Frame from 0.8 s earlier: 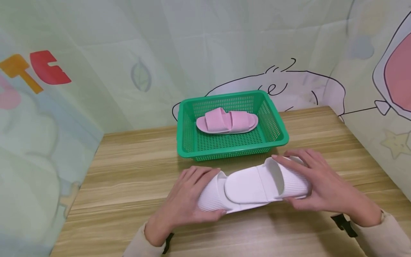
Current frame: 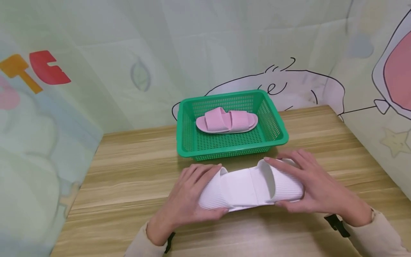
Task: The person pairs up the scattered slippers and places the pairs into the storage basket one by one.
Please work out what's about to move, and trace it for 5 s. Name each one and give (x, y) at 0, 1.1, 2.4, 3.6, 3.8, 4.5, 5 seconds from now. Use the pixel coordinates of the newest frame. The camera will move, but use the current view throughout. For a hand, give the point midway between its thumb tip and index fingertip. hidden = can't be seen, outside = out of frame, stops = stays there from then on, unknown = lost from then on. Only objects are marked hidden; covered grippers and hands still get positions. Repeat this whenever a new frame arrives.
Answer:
white ribbed slipper: (216, 191) (221, 191) (225, 192) (229, 194) (229, 194) (232, 192) (243, 181)
white ribbed slipper: (272, 183) (264, 186) (258, 187) (256, 189) (256, 189) (261, 188) (273, 179)
left hand: (217, 187) (220, 188) (226, 190) (231, 191) (231, 191) (230, 187) (199, 170)
right hand: (263, 181) (253, 184) (244, 188) (242, 193) (241, 193) (245, 191) (259, 181)

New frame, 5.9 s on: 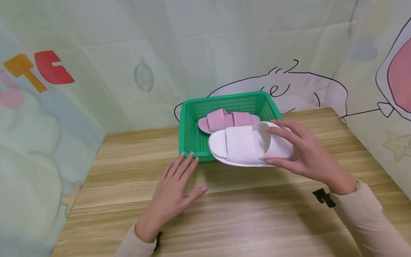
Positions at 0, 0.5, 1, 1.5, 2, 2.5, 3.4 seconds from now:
white ribbed slipper: (241, 146) (233, 130) (228, 126) (224, 128) (224, 136) (223, 140) hidden
white ribbed slipper: (270, 143) (261, 128) (253, 123) (247, 125) (244, 133) (243, 135) hidden
right hand: (257, 146) (249, 132) (242, 126) (235, 127) (232, 133) (231, 135) unknown

